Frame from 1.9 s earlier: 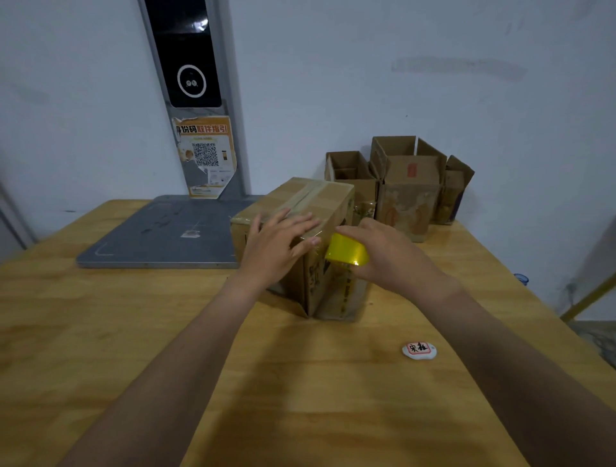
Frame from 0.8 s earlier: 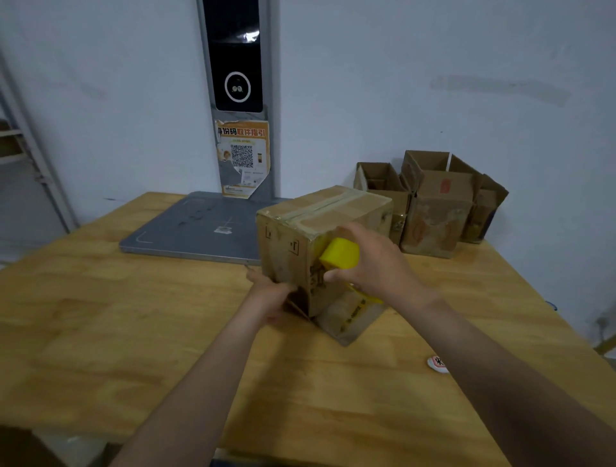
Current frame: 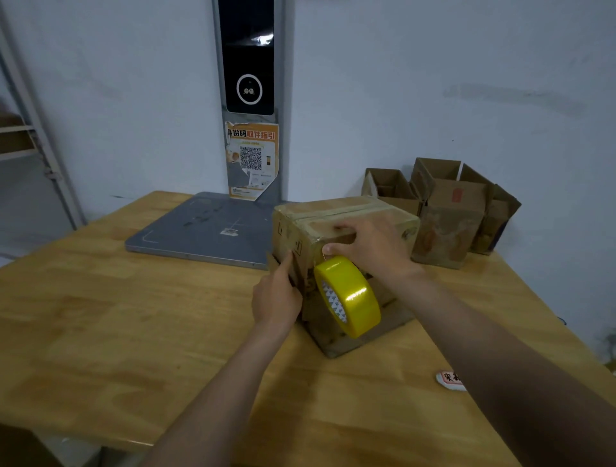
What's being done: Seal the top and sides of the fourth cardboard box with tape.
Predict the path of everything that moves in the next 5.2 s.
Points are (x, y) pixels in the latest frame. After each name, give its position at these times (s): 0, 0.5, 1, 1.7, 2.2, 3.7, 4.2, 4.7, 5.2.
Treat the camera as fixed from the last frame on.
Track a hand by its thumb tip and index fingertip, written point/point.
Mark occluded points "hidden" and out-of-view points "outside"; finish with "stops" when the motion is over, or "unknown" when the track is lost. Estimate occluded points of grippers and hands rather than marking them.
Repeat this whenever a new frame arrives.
brown XIAOMA cardboard box: (343, 262) (352, 243) (405, 234) (406, 233) (400, 235) (404, 245) (397, 239) stops
yellow tape roll: (346, 296) (336, 268) (400, 254) (441, 281) (436, 276) (365, 259) (377, 266) (375, 264) (368, 260)
small white oval cutter: (451, 380) (451, 380) (451, 380) (451, 380) (451, 380) (451, 380) (451, 380) (442, 353) (434, 220)
left hand: (285, 286)/(286, 246) (278, 224)/(307, 192) (351, 173)/(377, 175) (455, 271)/(419, 228) (457, 246)/(429, 234) (405, 214)/(403, 223) (413, 232)/(410, 231) (412, 227)/(409, 229) (405, 225)/(399, 236)
right hand: (322, 247)/(337, 221) (339, 197)/(351, 168) (422, 172)/(416, 172) (449, 204)/(451, 218) (447, 201)/(451, 217) (422, 208)/(444, 210) (439, 314)/(446, 306) (451, 353)/(449, 364) (425, 216)/(420, 224)

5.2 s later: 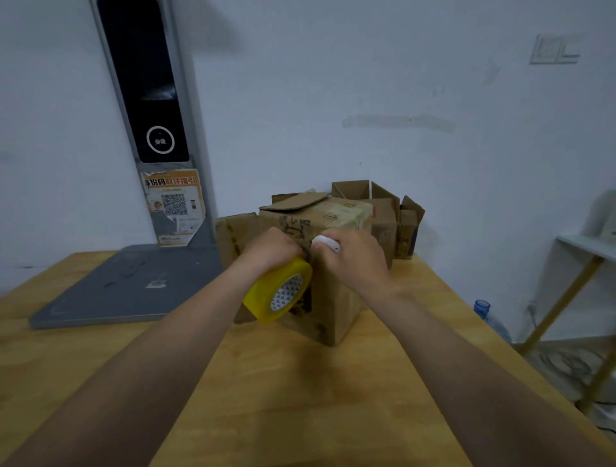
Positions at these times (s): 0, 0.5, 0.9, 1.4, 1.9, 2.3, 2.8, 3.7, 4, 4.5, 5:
yellow tape roll: (279, 290) (278, 289) (269, 311) (278, 369) (286, 378) (283, 379) (282, 381) (282, 381) (281, 382) (276, 387) (125, 358)
small white oval cutter: (326, 244) (326, 257) (352, 342) (352, 372) stops
left hand: (306, 251)/(304, 262) (305, 251)/(306, 258) (289, 264)/(297, 270) (281, 317)/(292, 317) (285, 339)/(275, 312) (278, 333)/(281, 319) (280, 332)/(284, 322) (283, 331)/(287, 324) (285, 331)/(285, 322) (291, 343)/(283, 330) (159, 356)/(171, 326)
right hand: (316, 241)/(317, 249) (316, 252)/(325, 257) (339, 343)/(343, 343) (299, 326)/(302, 318) (286, 331)/(284, 331) (287, 334)/(283, 328) (297, 344)/(293, 332) (299, 325)/(297, 308) (293, 338)/(289, 337) (283, 341)/(288, 342) (236, 350)/(244, 313)

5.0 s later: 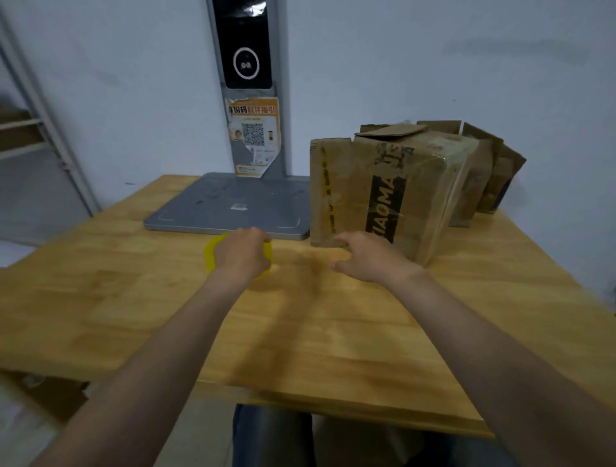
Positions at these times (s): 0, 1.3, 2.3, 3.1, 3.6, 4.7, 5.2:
brown XIAOMA cardboard box: (399, 193) (401, 202) (383, 206) (351, 231) (357, 239) (362, 242) (363, 237)
left hand: (261, 259)/(268, 236) (429, 153)/(433, 142) (370, 139)/(363, 152) (324, 181)/(308, 173) (320, 252)/(332, 183) (324, 247)/(331, 201) (333, 201)/(328, 192)
right hand: (328, 263)/(334, 234) (447, 154)/(440, 157) (420, 140)/(426, 168) (374, 204)/(396, 176) (421, 220)/(412, 165) (412, 245)/(399, 186) (415, 204)/(423, 167)

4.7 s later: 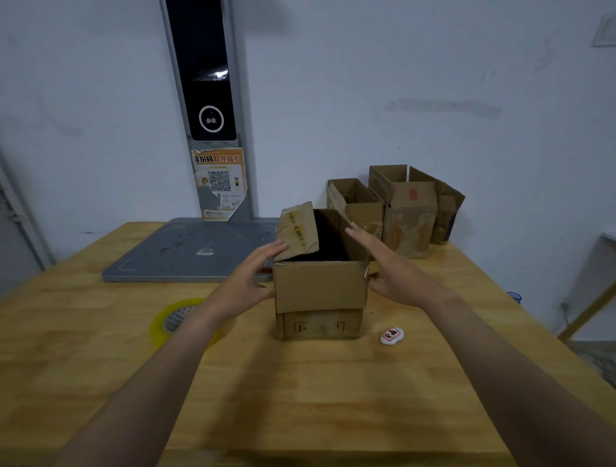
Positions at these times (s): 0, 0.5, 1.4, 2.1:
brown XIAOMA cardboard box: (321, 281) (321, 277) (303, 207) (305, 216)
left hand: (284, 290)/(288, 244) (288, 246)/(285, 236) (273, 175)/(282, 184) (283, 192)/(287, 201)
right hand: (365, 281)/(347, 229) (362, 244)/(366, 212) (332, 181)/(326, 192) (322, 200)/(325, 198)

